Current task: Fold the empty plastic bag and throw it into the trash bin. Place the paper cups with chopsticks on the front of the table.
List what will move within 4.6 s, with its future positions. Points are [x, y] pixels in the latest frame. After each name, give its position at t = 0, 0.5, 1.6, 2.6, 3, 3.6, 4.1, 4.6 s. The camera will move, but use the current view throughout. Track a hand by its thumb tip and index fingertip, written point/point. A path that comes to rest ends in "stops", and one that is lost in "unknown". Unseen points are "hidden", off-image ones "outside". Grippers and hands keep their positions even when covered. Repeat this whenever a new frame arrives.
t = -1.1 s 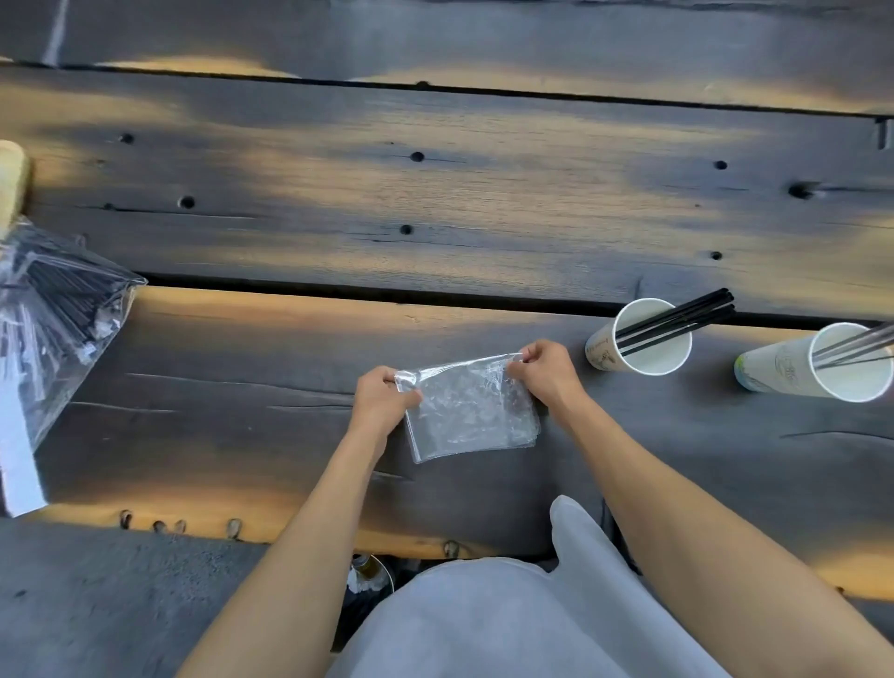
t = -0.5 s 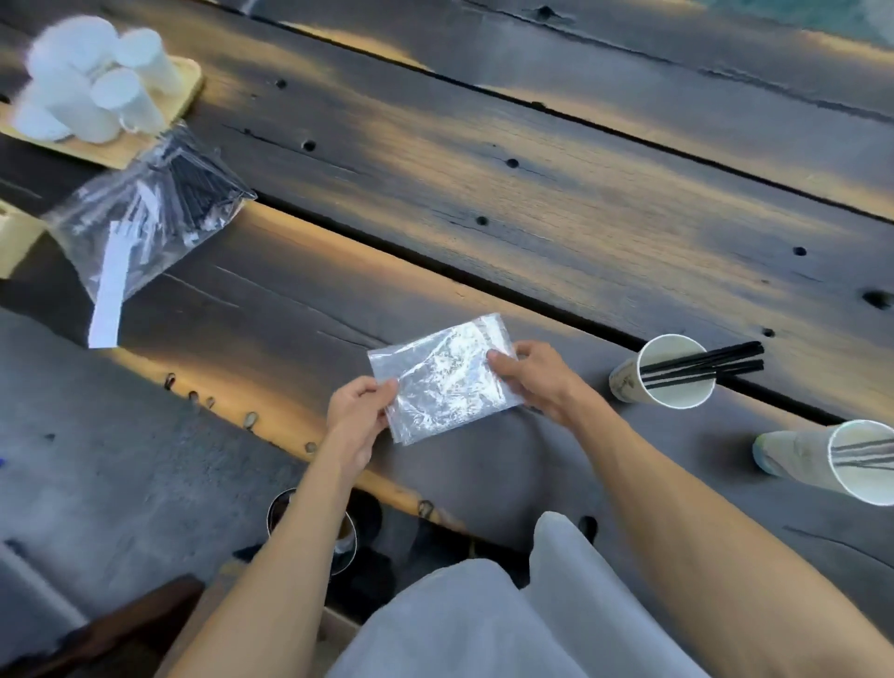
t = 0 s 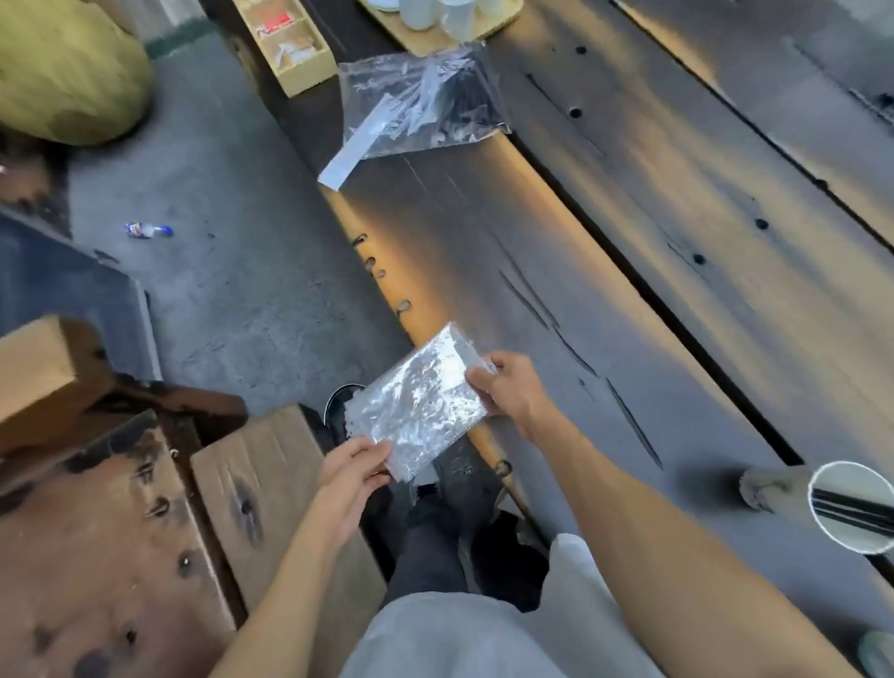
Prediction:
folded clear plastic bag: [418, 401] [351, 435] [361, 432] hidden hidden hidden hidden hidden
paper cup with wrapped brown chopsticks: [880, 654] [880, 654] [880, 654] [880, 654] [880, 654] [880, 654] [880, 654] outside
left hand: [392, 448]/[387, 455] [342, 483]/[343, 488] [363, 456]/[371, 464] [603, 260]/[581, 168] outside outside outside/[874, 447] [867, 573]/[832, 445]
right hand: [470, 375]/[481, 382] [383, 406]/[386, 412] [378, 398]/[374, 399] [695, 273]/[748, 234] outside outside outside outside

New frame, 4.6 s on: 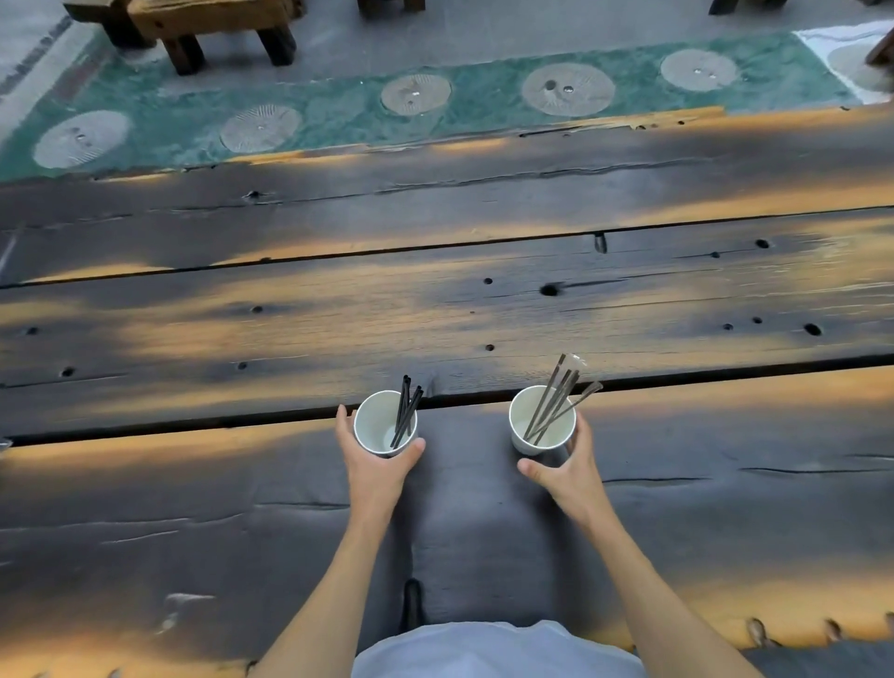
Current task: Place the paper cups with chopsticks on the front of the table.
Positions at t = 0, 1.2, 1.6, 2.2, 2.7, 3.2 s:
paper cup with black chopsticks: [387, 426] [380, 338] [371, 248] [389, 190] [394, 196] [394, 187]
paper cup with wrapped brown chopsticks: [542, 424] [519, 318] [480, 212] [476, 182] stops
left hand: [425, 443]/[345, 407] [412, 352]/[368, 329] [400, 257]/[357, 240] [411, 197]/[376, 182] [415, 204]/[381, 189] [410, 200]/[358, 184]
right hand: [516, 471]/[560, 412] [488, 339]/[527, 311] [455, 228]/[493, 202] [456, 196]/[488, 171] [458, 207]/[491, 181] [456, 199]/[508, 164]

